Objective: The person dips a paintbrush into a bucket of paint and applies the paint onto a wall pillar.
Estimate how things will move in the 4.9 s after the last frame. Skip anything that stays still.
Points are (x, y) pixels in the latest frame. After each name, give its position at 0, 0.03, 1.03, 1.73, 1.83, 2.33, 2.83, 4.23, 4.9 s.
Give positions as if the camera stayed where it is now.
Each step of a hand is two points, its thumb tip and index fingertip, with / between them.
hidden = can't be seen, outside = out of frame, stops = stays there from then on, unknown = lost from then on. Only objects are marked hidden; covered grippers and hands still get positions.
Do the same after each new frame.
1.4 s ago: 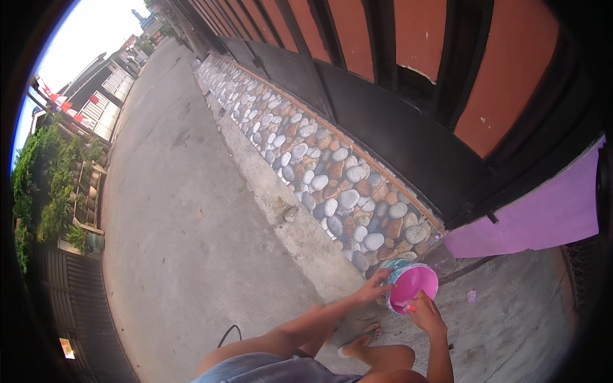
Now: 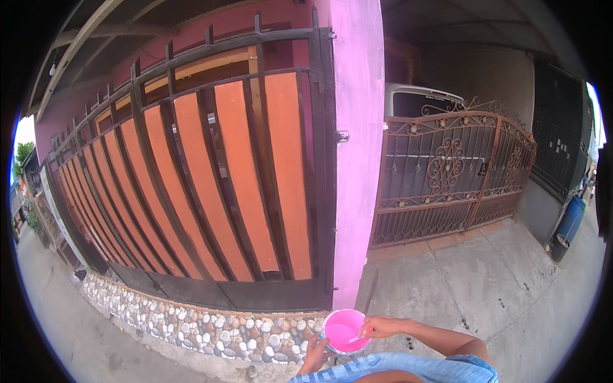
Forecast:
small bucket of pink paint: (346, 331) (345, 333) (374, 282) (375, 277) (374, 272) (374, 251) (382, 263) (355, 296) (356, 291)
paintbrush with orange-red handle: (358, 337) (356, 340) (394, 283) (399, 258) (398, 254) (408, 250) (410, 244) (388, 97) (376, 57)
left hand: (328, 339)/(324, 339) (326, 340)/(323, 340) (360, 288)/(355, 291) (359, 282)/(355, 286) (357, 278)/(354, 281) (357, 250)/(353, 256) (366, 265)/(363, 269) (338, 307)/(333, 308) (342, 299)/(337, 299)
right hand: (365, 338)/(361, 337) (364, 337)/(361, 336) (402, 283)/(398, 283) (400, 255)/(400, 255) (400, 253)/(399, 251) (421, 253)/(413, 251) (420, 232)/(418, 235) (395, 97)/(391, 93) (382, 69)/(378, 62)

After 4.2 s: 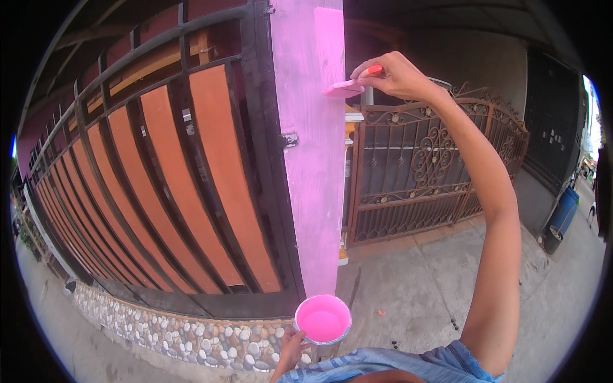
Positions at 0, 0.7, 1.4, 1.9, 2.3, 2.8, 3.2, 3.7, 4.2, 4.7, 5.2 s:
small bucket of pink paint: (323, 320) (325, 312) (321, 305) (316, 305) (319, 303) (323, 304) (324, 303) (317, 304) (323, 301) (313, 299) (317, 303)
paintbrush with orange-red handle: (352, 84) (336, 30) outside outside outside (339, 100) (330, 80) (317, 56) outside outside outside
left hand: (304, 332)/(299, 332) (309, 322)/(304, 321) (307, 312)/(301, 310) (303, 312)/(297, 309) (304, 315)/(299, 313) (305, 314)/(300, 313) (307, 312)/(303, 312) (299, 312)/(296, 309) (305, 310)/(303, 308) (292, 307)/(291, 305) (298, 310)/(297, 310)
right hand: (363, 83)/(357, 78) (346, 46)/(339, 36) outside outside outside (349, 90)/(346, 85) outside (326, 53)/(323, 47) outside outside outside

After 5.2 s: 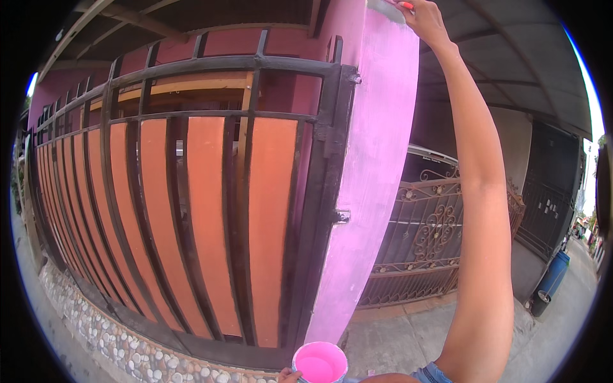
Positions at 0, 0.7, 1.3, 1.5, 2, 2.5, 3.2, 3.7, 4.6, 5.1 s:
small bucket of pink paint: (320, 364) (317, 359) (315, 360) (312, 363) (309, 366) (315, 370) (319, 377) (313, 379) (309, 382) outside
paintbrush with orange-red handle: (399, 3) outside outside (381, 14) (385, 34) (382, 113) (407, 62) (393, 195) (388, 174) (361, 198)
left hand: (300, 369)/(297, 369) (300, 368)/(298, 369) (299, 369)/(296, 371) (296, 371)/(293, 372) (294, 373)/(291, 372) (294, 376)/(291, 374) outside/(293, 382) outside/(286, 382) outside outside
right hand: (401, 6)/(398, 3) outside (399, 3)/(394, 0) (394, 6)/(388, 3) (397, 23)/(390, 19) (396, 121)/(390, 112) (409, 71)/(407, 63) (408, 191)/(403, 184) (399, 166)/(397, 159) (372, 213)/(368, 201)

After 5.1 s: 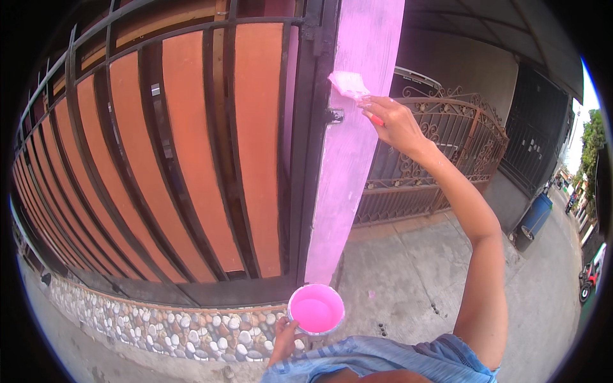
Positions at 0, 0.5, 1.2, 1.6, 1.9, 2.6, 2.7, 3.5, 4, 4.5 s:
small bucket of pink paint: (316, 309) (316, 314) (315, 317) (314, 317) (315, 316) (313, 315) (315, 314) (323, 301) (337, 299) (321, 291)
paintbrush with orange-red handle: (357, 94) (378, 20) (379, 6) (360, 99) (360, 95) (367, 73) (366, 85) (374, 104) (383, 37) (382, 53)
left hand: (296, 320)/(293, 319) (296, 325)/(291, 325) (296, 328)/(291, 327) (295, 327)/(291, 328) (295, 327)/(290, 328) (295, 325)/(290, 325) (296, 325)/(289, 323) (306, 314)/(301, 313) (321, 312)/(317, 314) (302, 299)/(297, 297)
right hand: (370, 110)/(364, 97) (384, 31)/(382, 23) (385, 17)/(383, 9) (375, 97)/(369, 90) (372, 87)/(366, 83) (381, 66)/(379, 61) (377, 74)/(375, 69) (381, 90)/(376, 83) (399, 30)/(392, 25) (400, 41)/(398, 38)

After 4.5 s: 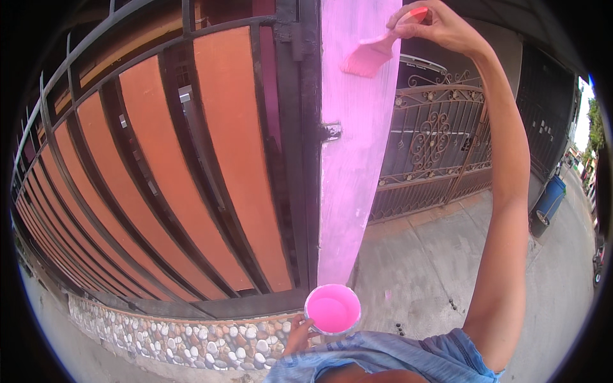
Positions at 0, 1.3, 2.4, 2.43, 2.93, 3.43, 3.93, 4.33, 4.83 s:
small bucket of pink paint: (332, 309) (341, 296) (349, 296) (348, 297) (348, 290) (354, 295) (350, 299) (352, 304) (345, 320)
paintbrush with orange-red handle: (381, 47) hidden outside outside outside hidden (421, 16) (408, 127) (381, 225)
left hand: (313, 318)/(308, 316) (326, 290)/(324, 289) (328, 288)/(326, 288) (328, 288)/(326, 288) (328, 291)/(326, 291) (331, 293)/(328, 293) (330, 297)/(328, 297) (329, 310)/(326, 310) (326, 333)/(323, 332)

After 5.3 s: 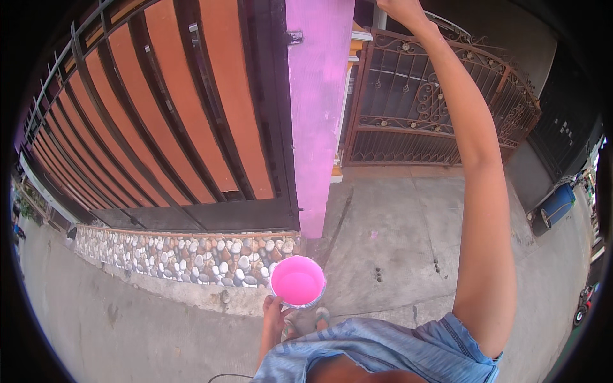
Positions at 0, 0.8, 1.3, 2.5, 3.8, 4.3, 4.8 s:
small bucket of pink paint: (298, 282) (277, 292) (289, 287) (288, 294) (290, 297) (293, 292) (286, 282)
paintbrush with orange-red handle: (341, 116) (338, 106) (334, 156) (352, 118) (329, 152) (319, 147) (320, 155)
left hand: (281, 296)/(279, 296) (263, 307)/(262, 307) (274, 302)/(272, 301) (273, 309)/(272, 308) (277, 313)/(275, 313) (279, 308)/(277, 307) (270, 295)/(267, 293)
right hand: outside (349, 106)/(345, 100) (341, 161)/(336, 155) (359, 138)/(355, 127) (334, 164)/(331, 158) (329, 158)/(324, 149) (329, 171)/(325, 164)

